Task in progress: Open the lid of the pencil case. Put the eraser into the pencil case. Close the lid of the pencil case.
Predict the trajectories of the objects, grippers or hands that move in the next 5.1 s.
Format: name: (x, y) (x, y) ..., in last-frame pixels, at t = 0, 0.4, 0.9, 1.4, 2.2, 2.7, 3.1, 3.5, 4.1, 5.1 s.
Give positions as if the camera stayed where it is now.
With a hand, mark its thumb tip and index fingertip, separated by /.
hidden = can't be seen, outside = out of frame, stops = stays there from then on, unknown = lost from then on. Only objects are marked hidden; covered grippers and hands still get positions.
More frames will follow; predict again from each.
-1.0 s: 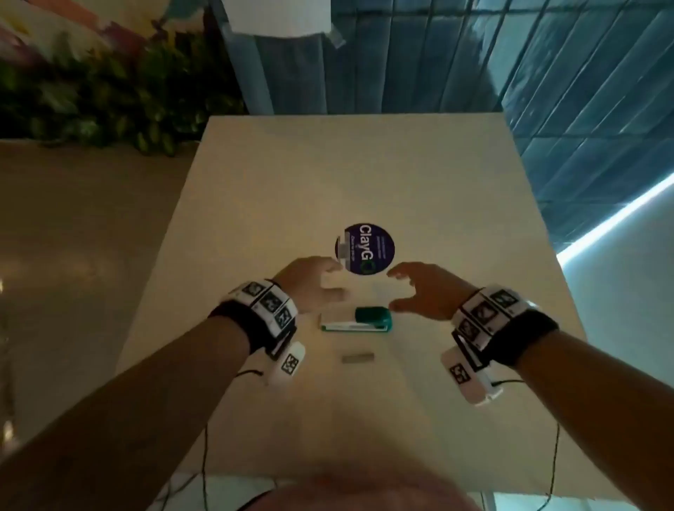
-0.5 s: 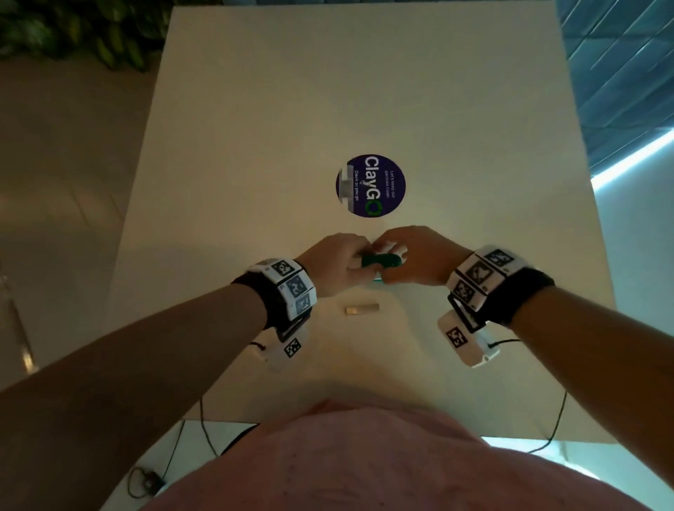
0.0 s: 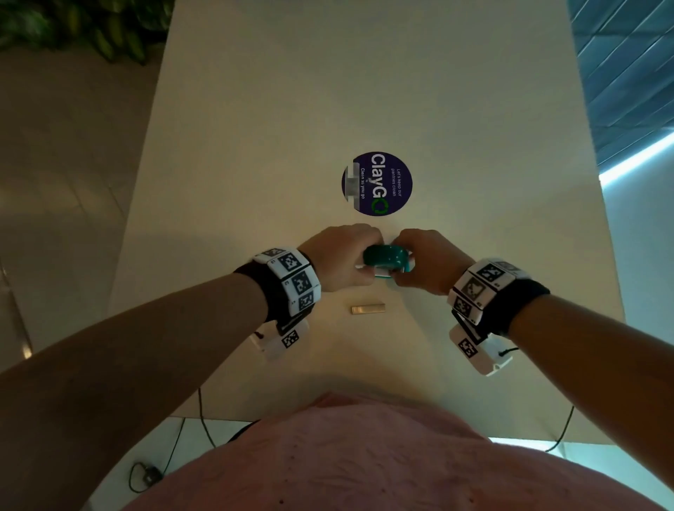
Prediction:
teal and white stapler: (377, 260) (355, 260) (339, 265) (337, 265) (337, 264) (338, 264) (338, 265) (336, 265) (337, 264) (370, 260)
strip of metal staples: (368, 309) (368, 309) (368, 309) (367, 311) (381, 263) (380, 262) (381, 262) hidden hidden hidden
left hand: (372, 272)/(375, 254) (316, 262)/(317, 239) (286, 277)/(281, 263) (365, 275)/(363, 254) (360, 273)/(364, 253) (360, 272)/(363, 253) (355, 274)/(361, 253) (354, 274)/(360, 253) (345, 278)/(351, 252) (367, 263)/(367, 237)
right hand: (395, 278)/(390, 256) (393, 276)/(384, 259) (394, 277)/(385, 260) (370, 323)/(362, 294) (383, 269)/(385, 261) (381, 267)/(380, 262) (380, 277)/(379, 257) (372, 264)/(365, 262) (387, 276)/(381, 246) (389, 281)/(388, 256)

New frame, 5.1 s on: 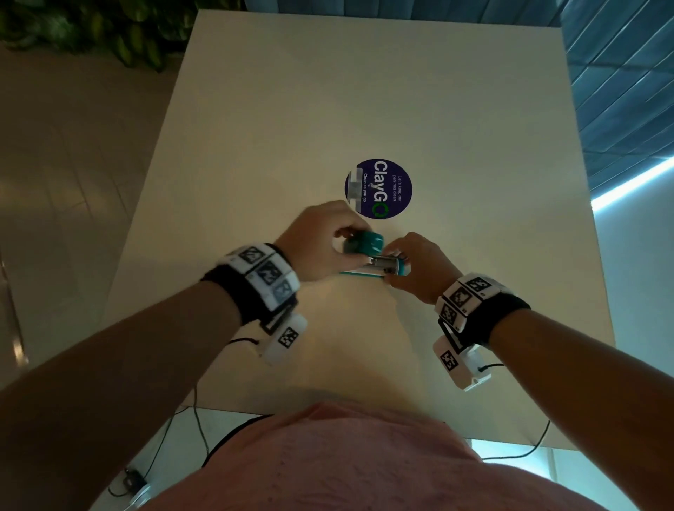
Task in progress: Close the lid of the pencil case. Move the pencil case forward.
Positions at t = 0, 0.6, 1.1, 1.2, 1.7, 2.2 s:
teal and white stapler: (369, 257) (368, 262) (363, 260) (364, 241) (379, 107) (381, 97)
left hand: (365, 258)/(367, 234) (339, 287)/(338, 249) (333, 273)/(338, 254) (333, 255)/(336, 236) (352, 117)/(353, 103) (356, 107)/(357, 93)
right hand: (386, 280)/(385, 257) (387, 280)/(389, 258) (383, 285)/(387, 256) (384, 267)/(388, 240) (398, 130)/(402, 108) (398, 116)/(401, 95)

